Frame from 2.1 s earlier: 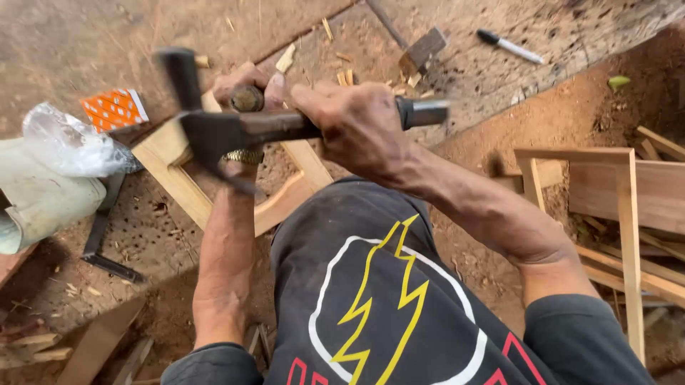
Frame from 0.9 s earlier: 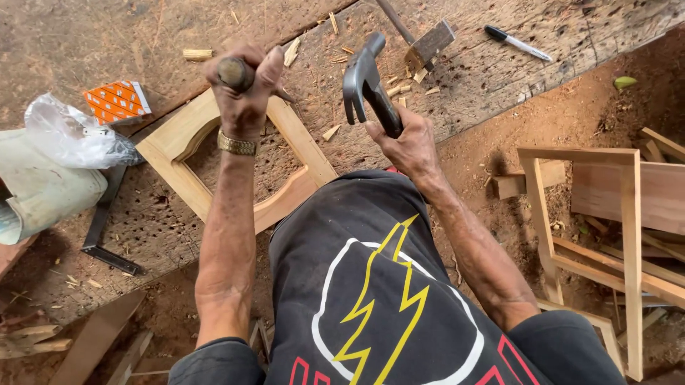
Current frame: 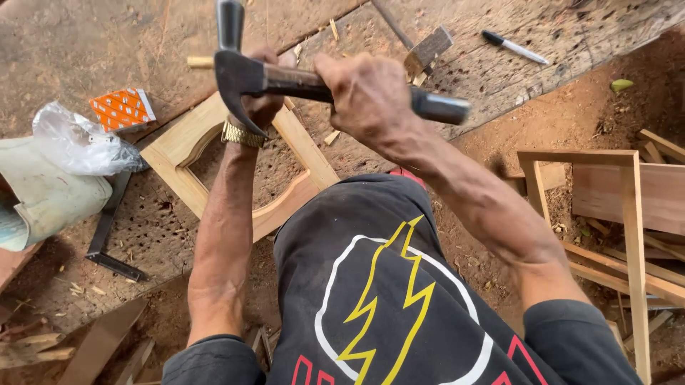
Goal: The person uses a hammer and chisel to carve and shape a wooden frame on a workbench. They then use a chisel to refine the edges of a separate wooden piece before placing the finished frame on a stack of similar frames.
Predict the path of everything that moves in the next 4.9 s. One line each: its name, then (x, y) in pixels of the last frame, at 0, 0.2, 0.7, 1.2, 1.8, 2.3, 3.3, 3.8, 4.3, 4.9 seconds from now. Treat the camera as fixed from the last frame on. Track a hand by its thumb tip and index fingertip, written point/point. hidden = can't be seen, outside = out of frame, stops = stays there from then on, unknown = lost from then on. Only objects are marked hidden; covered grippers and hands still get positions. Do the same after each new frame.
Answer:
claw hammer: (316, 88) (309, 98) (294, 105) (312, 112) (363, 88) (340, 101) (337, 106) (318, 98) (326, 119) (332, 102)
chisel with dark handle: hidden hidden (251, 72) (240, 73) (226, 73) (250, 93) hidden hidden hidden hidden
left hand: (287, 71)/(277, 71) (288, 80)/(276, 83) (288, 65)/(276, 89) (279, 84)/(268, 100) (231, 37)/(233, 58) (280, 71)/(272, 92) (314, 73)/(297, 87) (311, 84)/(298, 93) (303, 93)/(293, 100) (296, 93)/(284, 78)
right hand: (336, 79)/(334, 82) (338, 104)/(334, 96) (321, 103)/(321, 94) (331, 101)/(329, 101) (360, 111)/(377, 114) (338, 122)/(355, 117) (352, 108)/(358, 105) (340, 104)/(342, 96) (344, 118)/(340, 104) (351, 106)/(353, 99)

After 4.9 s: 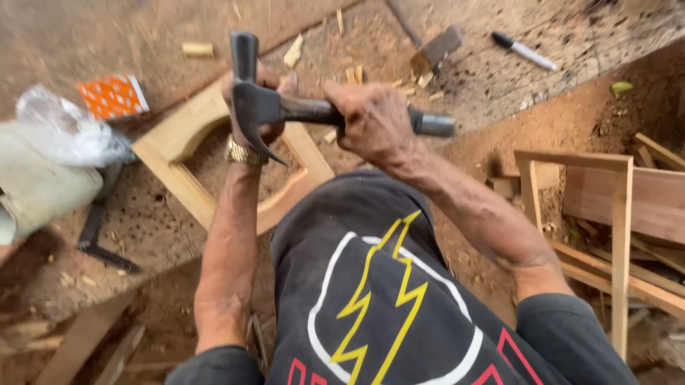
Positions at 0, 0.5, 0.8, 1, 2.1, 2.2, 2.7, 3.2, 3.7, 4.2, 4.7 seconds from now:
claw hammer: (319, 111) (384, 124) (383, 126) (383, 126) (383, 126) (383, 126) (383, 126) hidden hidden hidden hidden
chisel with dark handle: hidden (166, 81) (374, 219) (397, 138) (296, 259) (291, 264) (354, 267) (310, 311) (216, 339) outside (80, 356)
small wooden frame with curved opening: (232, 156) (232, 156) (232, 156) (232, 156) (210, 228) (207, 228) (161, 304) (95, 327) (89, 274) (64, 309) (35, 314)
left hand: (282, 101)/(270, 84) (159, 36)/(169, 56) (371, 178)/(369, 169) (359, 176)/(329, 146) (154, 266)/(107, 259) (116, 272)/(59, 274) (145, 332)/(132, 328) (63, 343)/(57, 351) (61, 278)/(60, 287) (46, 318)/(35, 316) (17, 353)/outside
right hand: (339, 115)/(340, 109) (374, 129)/(387, 113) (364, 126)/(377, 118) (407, 133)/(379, 130) (271, 326)/(276, 264) (265, 332)/(273, 272) (335, 278)/(344, 260) (309, 308)/(310, 306) (211, 351)/(225, 342) outside (80, 381)/(86, 358)

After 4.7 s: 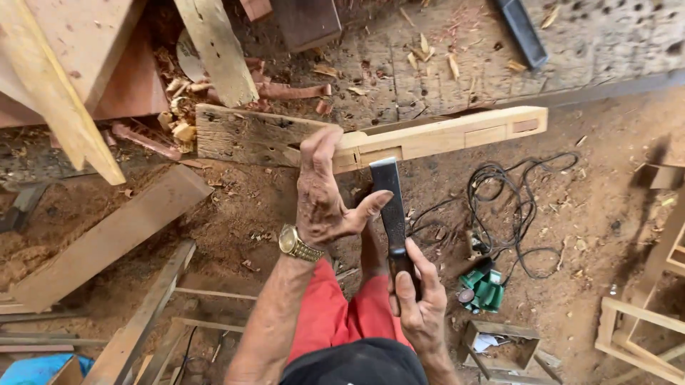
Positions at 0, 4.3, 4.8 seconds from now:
chisel with dark handle: (397, 237) (375, 242) (380, 242)
small wooden frame with curved opening: (423, 139) (415, 119) (413, 118)
left hand: (388, 194)/(336, 133) (370, 165)/(335, 131) (371, 167)/(335, 125)
right hand: (401, 276)/(410, 243) (393, 259)/(375, 264) (396, 258)/(377, 259)

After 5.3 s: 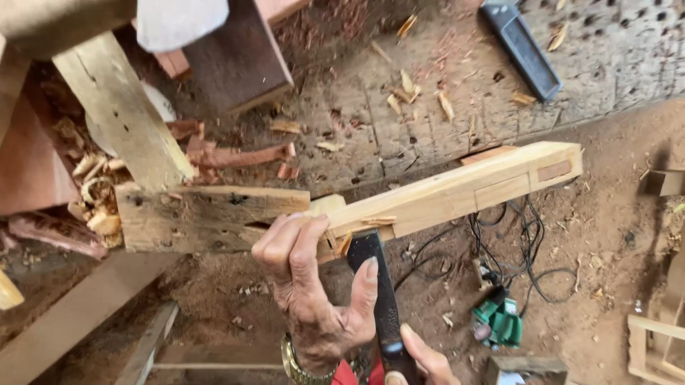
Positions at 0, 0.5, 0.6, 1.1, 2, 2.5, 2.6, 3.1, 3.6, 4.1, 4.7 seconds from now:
chisel with dark handle: (385, 315) (386, 309) (387, 310) (389, 309) (392, 307) (379, 309) (380, 306) (379, 304) (621, 383) outside (590, 333)
small wooden frame with curved opening: (441, 198) (440, 194) (441, 193) (442, 198) (424, 189) (426, 192) (428, 188) (436, 187) (466, 195) (431, 163) (347, 184)
left hand: (379, 259)/(322, 215) (388, 264)/(313, 209) (386, 262)/(318, 212) (384, 261)/(317, 217) (375, 274)/(268, 206) (364, 256)/(298, 211) (362, 255)/(300, 213) (361, 249)/(304, 212) (391, 238)/(342, 199) (399, 162)/(387, 158) (354, 153)/(333, 159)
right hand: (411, 330)/(387, 345) (412, 338)/(396, 348) (409, 337)/(392, 352) (415, 351)/(393, 341) (408, 359)/(416, 320) (393, 357)/(406, 324) (391, 357)/(404, 324) (392, 354)/(406, 322) outside/(590, 371) (483, 381)/outside (582, 325)/(572, 330)

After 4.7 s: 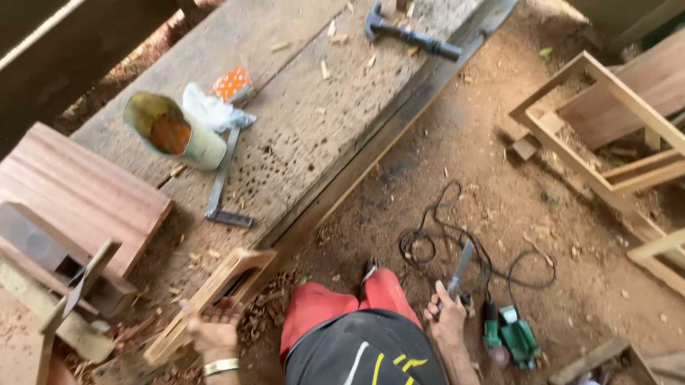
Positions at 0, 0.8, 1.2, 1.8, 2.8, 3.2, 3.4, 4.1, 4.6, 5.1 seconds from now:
chisel with dark handle: (451, 284) (481, 128) (503, 40) (444, 19) (427, 40) (363, 53) (366, 35) (381, 12) (379, 20) (376, 21)
small wooden frame with curved opening: (209, 305) (313, 126) (329, 138) (341, 126) (362, 68) (361, 66) (353, 72) (347, 40) stops
left hand: (192, 295)/(208, 300) (338, 127)/(329, 136) (369, 104)/(352, 117) (376, 76)/(355, 101) (422, 33)/(405, 13) (376, 36)/(361, 45) (379, 15)/(367, 28) outside/(393, 11) outside/(389, 15) outside/(386, 16)
right hand: (439, 283)/(442, 291) (468, 147)/(476, 153) (485, 64)/(494, 65) (448, 44)/(455, 41) (435, 28)/(434, 35) (424, 90)/(398, 65) (423, 95)/(392, 74) (396, 76)/(395, 75) stops

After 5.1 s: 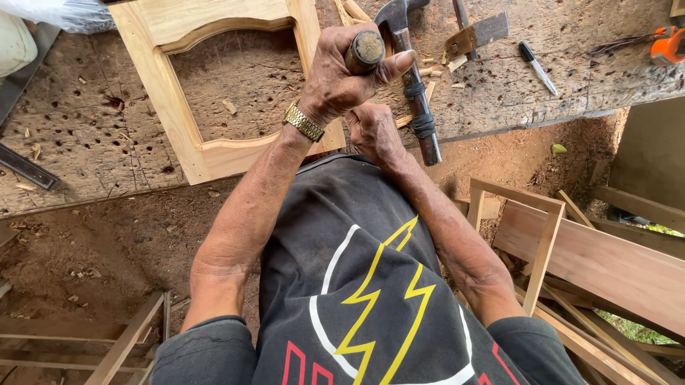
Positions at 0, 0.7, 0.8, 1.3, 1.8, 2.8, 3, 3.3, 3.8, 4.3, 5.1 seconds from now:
claw hammer: (413, 83) (413, 83) (413, 83) (415, 60) (467, 124) (409, 136) (447, 128) (455, 126) (445, 126) (435, 125) (462, 140)
chisel with dark handle: (362, 56) (353, 57) (342, 36) (350, 65) (342, 66) (335, 75) (331, 25) (351, 63) (352, 61) (358, 70) hidden
left hand: (408, 62)/(381, 64) (396, 47)/(374, 58) (383, 37)/(371, 51) (387, 60)/(361, 72) (373, 61)/(358, 63) (369, 73)/(352, 66) (368, 46)/(357, 48) (385, 60)/(362, 76) (391, 55)/(368, 71) (395, 63)/(373, 77) (374, 71)/(358, 72)
right hand: (345, 111)/(349, 113) (347, 107)/(352, 105) (361, 106)/(380, 91) (423, 92)/(433, 75) (434, 132)/(466, 111) (404, 153)/(407, 135) (411, 149)/(421, 144) (418, 148)/(436, 160) (413, 146)/(428, 154) (402, 143)/(410, 132) (430, 142)/(468, 142)

